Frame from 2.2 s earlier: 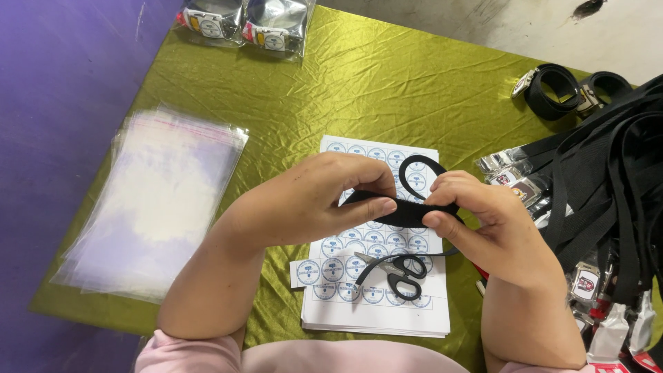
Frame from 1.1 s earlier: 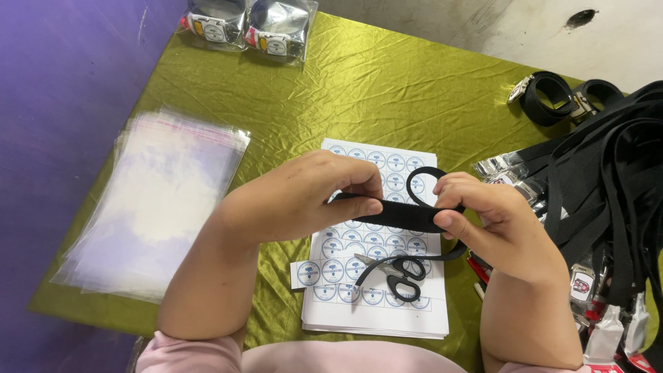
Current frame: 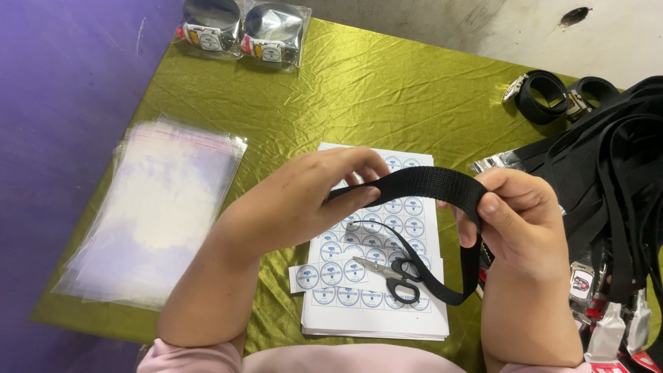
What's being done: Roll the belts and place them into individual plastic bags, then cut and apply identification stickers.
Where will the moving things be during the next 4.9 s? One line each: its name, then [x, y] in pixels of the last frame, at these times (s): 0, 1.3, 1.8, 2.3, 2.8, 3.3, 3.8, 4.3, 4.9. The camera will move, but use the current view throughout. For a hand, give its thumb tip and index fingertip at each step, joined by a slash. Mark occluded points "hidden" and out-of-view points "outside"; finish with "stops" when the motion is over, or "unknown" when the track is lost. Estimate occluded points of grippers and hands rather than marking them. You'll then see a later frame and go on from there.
black webbing belt with silver buckle: [430, 182] [407, 178] [387, 167] [384, 164] [428, 163] [461, 157] [439, 153] [405, 148] [379, 159]
left hand: [376, 195]/[384, 180] [394, 162]/[378, 181] [368, 128]/[353, 154] [360, 126]/[343, 149] [394, 157]/[386, 166] [423, 203]/[412, 203] [417, 190]/[408, 193] [396, 160]/[388, 165] [363, 123]/[359, 134]
right hand: [485, 199]/[463, 204] [416, 215]/[408, 204] [405, 223]/[396, 217] [411, 232]/[404, 226] [435, 210]/[439, 210] [447, 201]/[451, 188] [427, 200]/[445, 184] [407, 211]/[418, 198] [389, 233]/[396, 226]

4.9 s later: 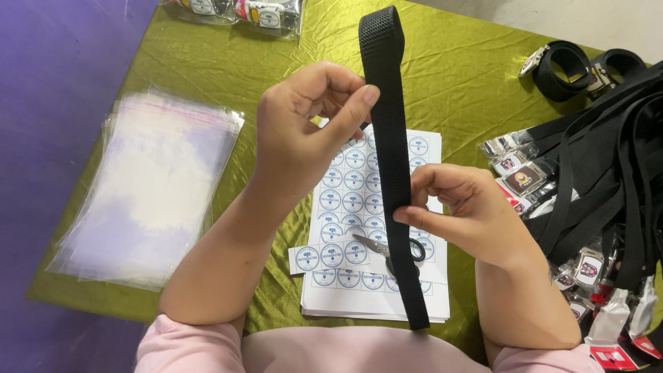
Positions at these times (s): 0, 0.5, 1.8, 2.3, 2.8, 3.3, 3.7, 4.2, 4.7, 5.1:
black webbing belt with silver buckle: [390, 135] [401, 141] [470, 121] [435, 129] [411, 122] [392, 123] [413, 140] [435, 149] [442, 143] [436, 148]
left hand: [373, 93]/[368, 106] [399, 136]/[387, 124] [421, 232]/[405, 230] [424, 214]/[397, 220] [408, 153]/[391, 159] [388, 121]/[374, 132] [400, 183]/[405, 143] [405, 209]/[398, 209] [416, 189]/[397, 196] [408, 146]/[403, 157]
right hand: [397, 215]/[405, 208] [401, 224]/[414, 223] [459, 156]/[480, 158] [438, 163]/[447, 151] [417, 201]/[427, 182] [410, 215]/[417, 199] [427, 192]/[430, 178] [444, 176]/[458, 144] [458, 165]/[485, 133] [434, 185]/[466, 150]

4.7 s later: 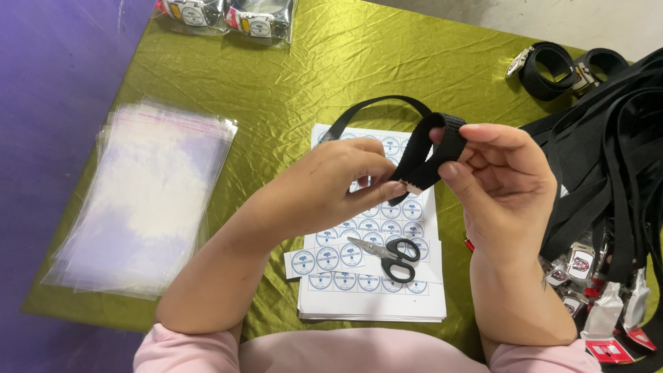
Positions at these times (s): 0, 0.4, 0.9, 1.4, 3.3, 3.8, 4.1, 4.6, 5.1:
black webbing belt with silver buckle: [427, 145] [420, 150] [396, 163] [397, 160] [429, 172] [477, 144] [482, 144] [440, 172] [399, 183]
left hand: [403, 190]/[386, 198] [393, 149]/[390, 160] [395, 155]/[405, 138] [375, 150]/[402, 121] [424, 198]/[428, 175] [359, 161]/[350, 173] [347, 167]/[335, 179] [377, 171]/[383, 143] [392, 191]/[397, 167]
right hand: [443, 166]/[467, 134] [420, 186]/[449, 151] [414, 184]/[412, 184] [434, 158]/[417, 158] [449, 161]/[470, 161] unknown

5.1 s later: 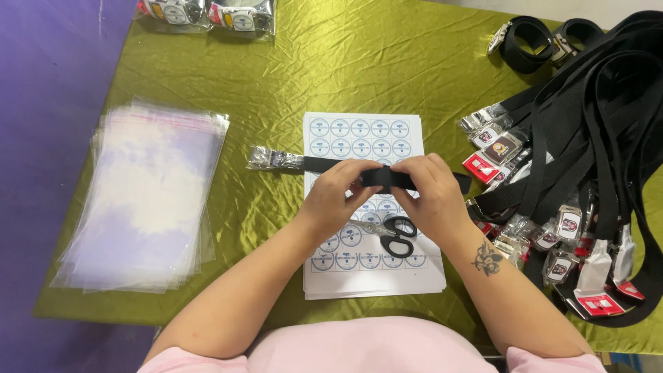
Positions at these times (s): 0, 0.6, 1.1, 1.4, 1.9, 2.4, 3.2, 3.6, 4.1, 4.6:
left hand: [375, 186]/[378, 161] [359, 186]/[359, 162] [368, 189]/[376, 165] [365, 186]/[371, 164] [360, 179]/[364, 159] [366, 185]/[373, 166] [376, 192]/[380, 166] [366, 175]/[369, 158] [366, 180]/[366, 148] [370, 189]/[376, 164]
right hand: [394, 178]/[392, 170] [387, 187]/[390, 166] [385, 189]/[391, 166] [387, 186]/[395, 164] [393, 188]/[403, 162] [392, 194]/[398, 170] [389, 194]/[390, 172] [394, 195]/[400, 175] [394, 194]/[399, 174] [389, 197]/[390, 170]

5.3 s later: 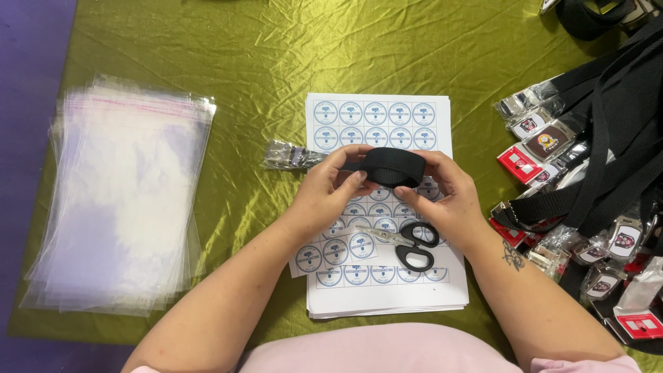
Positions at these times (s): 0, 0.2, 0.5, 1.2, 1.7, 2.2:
black webbing belt with silver buckle: [390, 168] [391, 167] [389, 172] [381, 172] [375, 171] [393, 153]
left hand: [363, 174]/[374, 150] [365, 177]/[371, 148] [368, 187]/[372, 155] [368, 181]/[376, 147] [300, 179]/[297, 132] [309, 156]/[310, 119]
right hand: [400, 188]/[411, 155] [403, 189]/[419, 151] [409, 189]/[426, 152] [397, 192]/[401, 157] [397, 190]/[400, 160] [415, 172]/[445, 133]

